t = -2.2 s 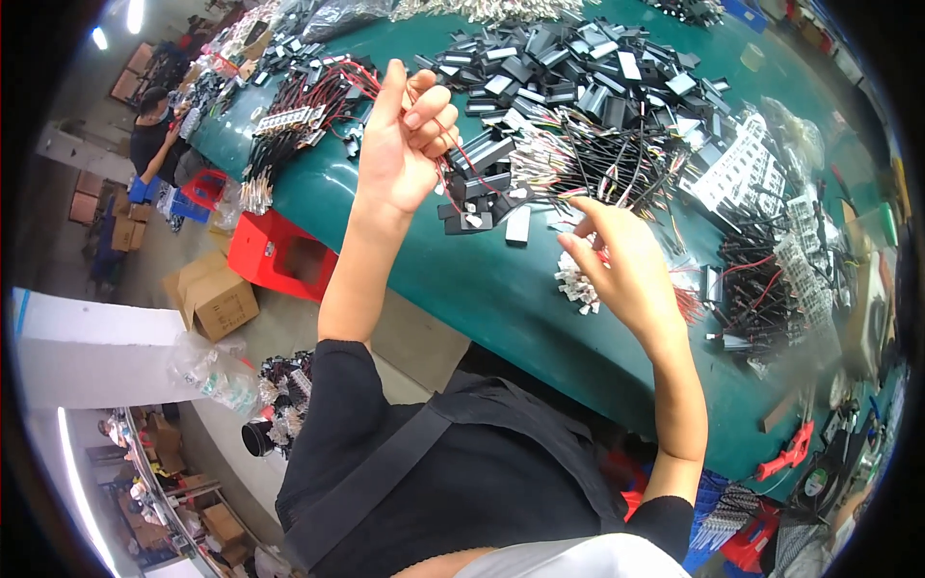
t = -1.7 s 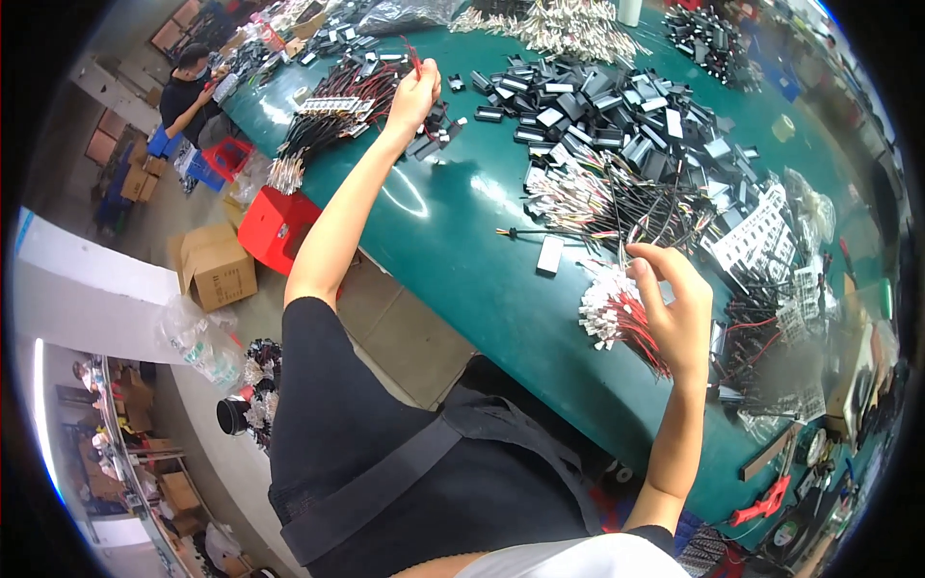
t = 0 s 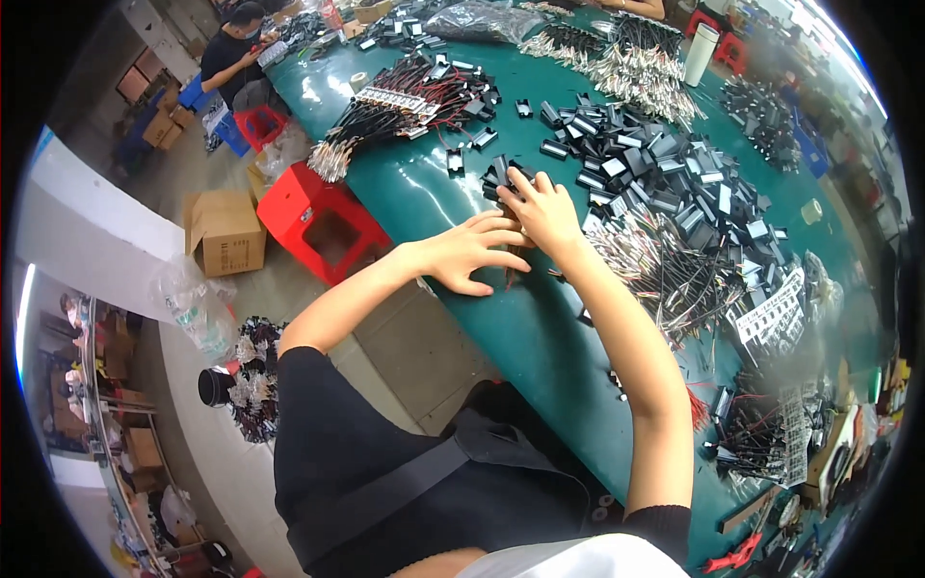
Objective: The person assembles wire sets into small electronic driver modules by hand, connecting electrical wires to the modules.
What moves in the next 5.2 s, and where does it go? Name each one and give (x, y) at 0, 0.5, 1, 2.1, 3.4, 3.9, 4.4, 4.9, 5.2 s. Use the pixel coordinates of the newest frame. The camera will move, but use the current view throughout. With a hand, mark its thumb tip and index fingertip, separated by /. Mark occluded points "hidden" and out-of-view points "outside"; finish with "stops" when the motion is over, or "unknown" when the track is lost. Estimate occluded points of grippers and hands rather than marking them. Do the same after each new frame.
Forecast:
black plastic module housing: (594, 308) (594, 308) (594, 308) (594, 308) (656, 312) (657, 343) (668, 319) (667, 336) (670, 338)
red wire with white connector: hidden hidden hidden hidden (669, 356) (684, 350) (699, 343) (695, 342) (716, 366)
left hand: (493, 285)/(523, 265) (484, 142)/(496, 130) (494, 110)/(498, 99) (638, 216)/(647, 206) (673, 297)/(681, 313) (669, 365)/(686, 339) (661, 343)/(686, 308) (652, 350)/(680, 329) (659, 358)/(669, 346)
right hand: (519, 210)/(507, 190) (679, 339)/(666, 294) (702, 474)/(718, 443) (638, 307)/(639, 300) (670, 360)/(680, 356) (726, 366)/(726, 346) (687, 363)/(701, 344) (676, 363)/(692, 341) (661, 368)/(690, 329)

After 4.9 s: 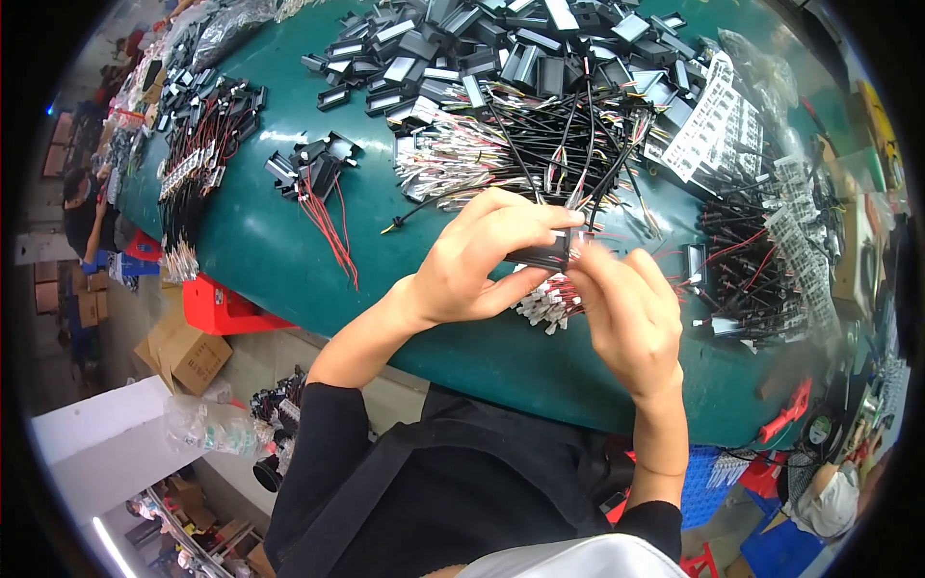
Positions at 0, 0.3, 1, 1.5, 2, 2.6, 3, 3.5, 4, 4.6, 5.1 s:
black plastic module housing: (541, 254) (549, 254) (416, 181) (405, 226) hidden hidden hidden (492, 243) (490, 251) (475, 252) (461, 252)
black plastic module housing: hidden hidden hidden hidden hidden (445, 78) (503, 132) (532, 201) (536, 207) (554, 221) (590, 226)
red wire with white connector: (596, 237) (648, 254) (395, 131) hidden hidden hidden hidden hidden hidden hidden hidden
red wire with white connector: hidden hidden (578, 230) (594, 224) (575, 237) (659, 245) (621, 208) (588, 241) (585, 247) (560, 247) (571, 237)
left hand: (542, 272)/(555, 237) (551, 285)/(555, 264) (345, 131)/(374, 98) (515, 230)/(518, 209) (555, 270)/(548, 262) (451, 90)/(441, 72) (472, 131)/(486, 107) (515, 185)/(528, 173) (522, 194)/(535, 181) (540, 211)/(553, 185) (569, 268)/(557, 210)
right hand: (584, 275)/(584, 244) (567, 288)/(578, 222) (627, 242)/(631, 229) (631, 229)/(632, 222) (617, 232)/(594, 209) (678, 233)/(672, 200) (638, 225)/(644, 217) (605, 251)/(613, 244) (604, 257)/(611, 251) (572, 265)/(598, 201) (576, 265)/(615, 211)

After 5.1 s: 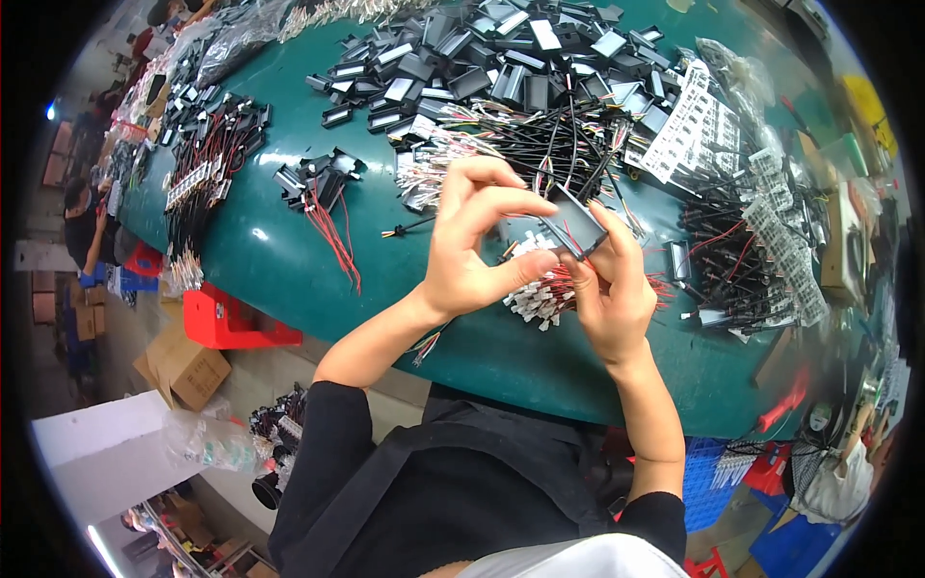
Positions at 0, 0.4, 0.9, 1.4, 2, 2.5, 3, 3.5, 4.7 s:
black plastic module housing: (574, 223) (418, 226) (358, 201) (418, 243) (448, 245) hidden hidden hidden hidden
black plastic module housing: hidden hidden hidden hidden hidden hidden (471, 79) (477, 127) (529, 210)
black cable with colored wire ends: (434, 335) (434, 335) (404, 303) hidden hidden hidden hidden hidden hidden
red wire with white connector: (556, 231) (402, 219) (327, 170) hidden hidden hidden hidden hidden hidden
red wire with white connector: hidden hidden hidden (562, 261) (593, 227) (554, 234) (642, 229) (622, 222) (575, 243)
left hand: (555, 257)/(542, 207) (329, 130)/(356, 136) (253, 132)/(283, 109) (394, 117)/(423, 124) (478, 156)/(501, 183) (551, 247)/(554, 240) (476, 92)/(467, 64) (483, 115)/(474, 79) (530, 195)/(525, 195)
right hand: (563, 259)/(594, 206) (523, 277)/(532, 234) (461, 294)/(460, 283) (570, 254)/(578, 250) (597, 252)/(595, 237) (576, 244)/(576, 214) (653, 216)/(650, 172) (632, 232)/(637, 229) (589, 254)/(594, 244)

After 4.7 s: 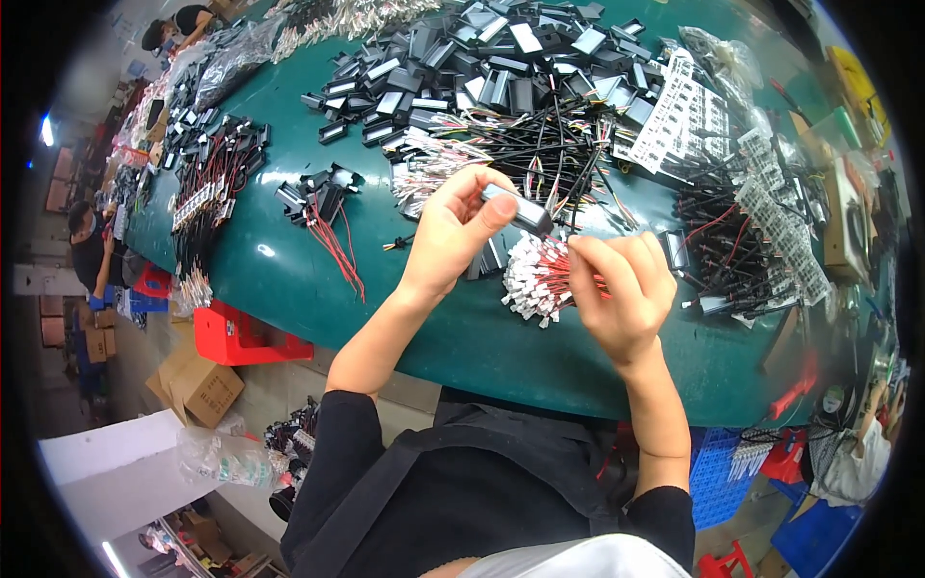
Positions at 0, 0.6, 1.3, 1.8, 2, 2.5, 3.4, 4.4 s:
black plastic module housing: (517, 210) (556, 220) (408, 201) hidden hidden hidden hidden hidden
red wire with white connector: (564, 238) (541, 234) (381, 186) hidden hidden hidden hidden hidden
red wire with white connector: hidden hidden (565, 261) (548, 240) (529, 247) (534, 237) (566, 213) (603, 209)
left hand: (516, 195)/(513, 196) (526, 231)/(529, 190) (337, 134)/(360, 166) (518, 199)/(535, 204) (530, 208)/(551, 202) (512, 190)/(545, 214) (533, 222)/(545, 214) (503, 147)/(525, 125)
right hand: (580, 248)/(582, 238) (553, 264)/(572, 206) (572, 255)/(575, 245) (564, 283)/(562, 266) (545, 299)/(539, 277) (550, 289)/(545, 267) (611, 221)/(592, 215) (616, 220)/(621, 211)

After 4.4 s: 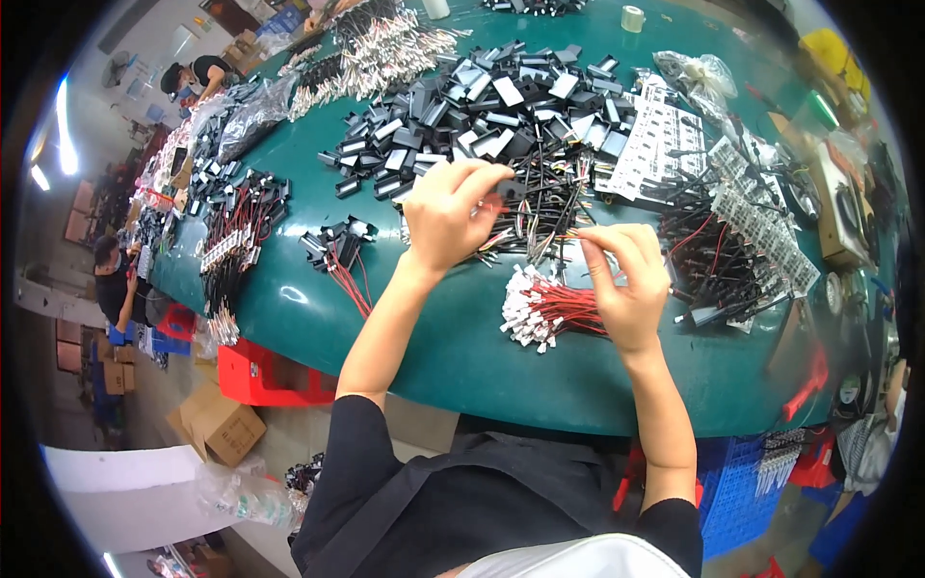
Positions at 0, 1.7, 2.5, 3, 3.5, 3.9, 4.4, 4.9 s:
black plastic module housing: (504, 189) (526, 273) (438, 242) hidden hidden hidden hidden hidden
red wire with white connector: (575, 236) (532, 261) (402, 223) hidden hidden hidden hidden hidden
red wire with white connector: hidden hidden hidden (563, 288) (553, 253) (530, 251) (517, 221) (542, 272)
left hand: (489, 192)/(504, 171) (537, 267)/(525, 250) (347, 168)/(367, 174) (357, 162)/(387, 189) (476, 207)/(512, 238) (524, 260)/(515, 277) (515, 247)/(508, 255) (534, 286)/(534, 276)
right hand: (588, 244)/(590, 235) (537, 294)/(535, 234) (568, 256)/(569, 242) (567, 285)/(577, 283) (567, 286)/(567, 279) (557, 271)/(554, 230) (588, 236)/(614, 187) (557, 263)/(535, 248)

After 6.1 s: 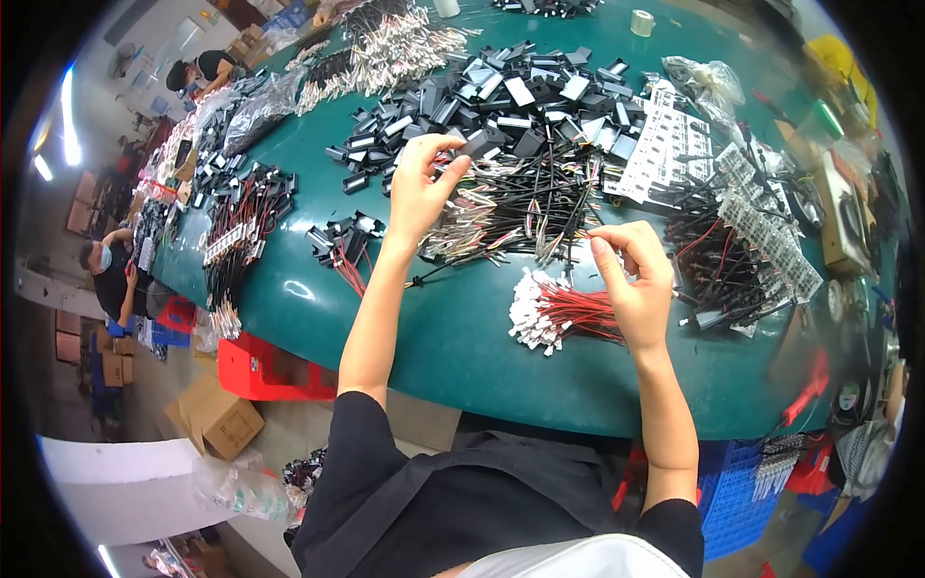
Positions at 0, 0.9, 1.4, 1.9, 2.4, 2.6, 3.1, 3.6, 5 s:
black plastic module housing: (478, 146) (532, 237) (534, 242) (537, 246) (541, 253) (541, 247) (547, 255) (469, 266) hidden
red wire with white connector: (585, 236) (559, 254) (564, 260) (566, 264) (564, 269) (557, 270) (534, 273) (427, 240) hidden
left hand: (467, 162)/(459, 144) (519, 255)/(515, 242) (517, 258)/(514, 244) (519, 259)/(517, 246) (518, 259)/(516, 250) (516, 259)/(517, 247) (543, 291)/(535, 260) (380, 184)/(393, 186) (527, 263)/(540, 270)
right hand: (597, 243)/(598, 235) (578, 268)/(581, 257) (579, 273)/(582, 264) (579, 276)/(584, 270) (574, 276)/(580, 267) (569, 271)/(573, 228) (550, 290)/(556, 237) (551, 282)/(557, 252) (532, 319)/(521, 307)

